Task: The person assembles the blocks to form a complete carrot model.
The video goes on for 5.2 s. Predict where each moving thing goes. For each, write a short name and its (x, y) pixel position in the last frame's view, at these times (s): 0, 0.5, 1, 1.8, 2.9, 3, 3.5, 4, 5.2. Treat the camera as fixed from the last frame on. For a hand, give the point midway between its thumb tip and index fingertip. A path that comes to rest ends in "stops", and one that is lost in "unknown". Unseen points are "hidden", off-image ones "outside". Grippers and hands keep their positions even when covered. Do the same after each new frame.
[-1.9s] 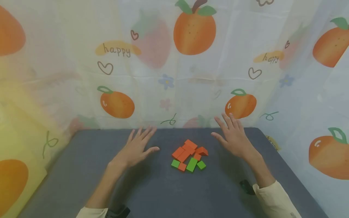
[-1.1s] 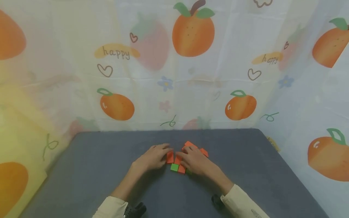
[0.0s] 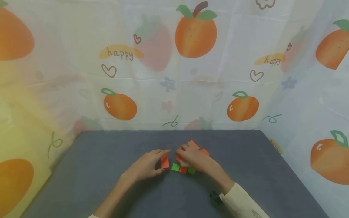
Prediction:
orange rectangular block: (165, 162) (167, 191) (169, 195) (170, 196) hidden hidden hidden hidden hidden
orange rectangular block: (179, 159) (179, 191) (177, 196) (178, 197) stops
orange rectangular block: (189, 150) (189, 150) (189, 150) (189, 150) (187, 154) (187, 154) (187, 153) (191, 175) (190, 197)
left hand: (164, 160) (167, 190) (170, 193) (175, 192) (173, 208) (174, 209) (174, 208) (175, 208) (178, 207)
right hand: (174, 158) (174, 190) (170, 193) (172, 193) (183, 152) (183, 153) (182, 154) (186, 175) (176, 195)

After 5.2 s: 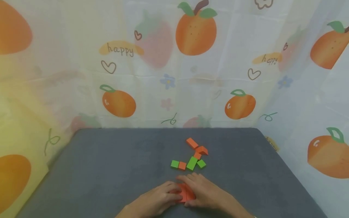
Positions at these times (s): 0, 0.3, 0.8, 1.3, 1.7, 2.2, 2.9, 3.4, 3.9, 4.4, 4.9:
orange square block: (182, 165) (182, 165) (182, 165) (182, 165) (182, 166) (184, 194) (179, 206) stops
right hand: (176, 190) (176, 190) (175, 190) (177, 166) (175, 166) (178, 188) (172, 203) (171, 201) (171, 203) (176, 192) (196, 161)

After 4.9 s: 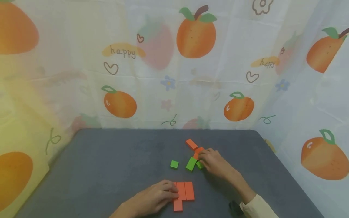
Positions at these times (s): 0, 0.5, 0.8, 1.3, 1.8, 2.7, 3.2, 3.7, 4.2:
orange square block: (196, 156) (206, 159) (206, 159) (206, 159) (211, 160) (190, 205) (187, 205) stops
right hand: (195, 161) (205, 162) (203, 160) (203, 161) (208, 163) (186, 207) (184, 207) (184, 194) (190, 144)

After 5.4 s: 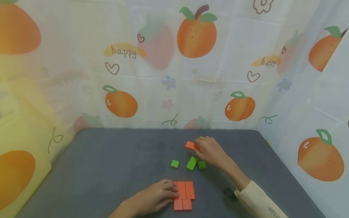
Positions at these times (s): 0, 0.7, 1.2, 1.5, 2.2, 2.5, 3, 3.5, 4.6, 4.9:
orange rectangular block: (192, 146) (195, 173) (186, 206) (184, 214) stops
orange triangular block: (201, 150) (201, 150) (201, 150) (201, 150) (201, 150) (201, 150) (201, 150) (199, 152) (215, 157) (216, 158)
right hand: (191, 149) (195, 177) (186, 208) outside (179, 217) (178, 216) (194, 157) (194, 152) (213, 157) (212, 158)

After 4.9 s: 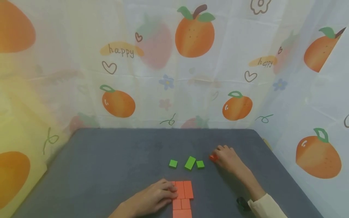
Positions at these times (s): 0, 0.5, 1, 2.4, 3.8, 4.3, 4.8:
orange triangular block: (214, 157) (210, 168) (189, 204) outside stops
green rectangular block: (190, 163) (190, 163) (190, 163) (190, 163) (194, 155) (185, 166) (179, 176)
right hand: (210, 158) (205, 171) (186, 205) outside (196, 154) (188, 165) (179, 175)

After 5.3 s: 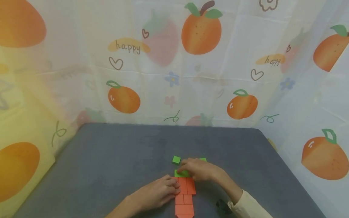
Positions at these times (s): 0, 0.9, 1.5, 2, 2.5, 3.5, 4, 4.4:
green square block: (203, 159) (203, 159) (207, 161) (195, 165) (191, 167) stops
left hand: (176, 195) (175, 195) (175, 194) (176, 194) (176, 194) (176, 193) (176, 194) (174, 180)
right hand: (182, 173) (197, 156) (201, 162) (192, 164) (187, 167) (192, 181) stops

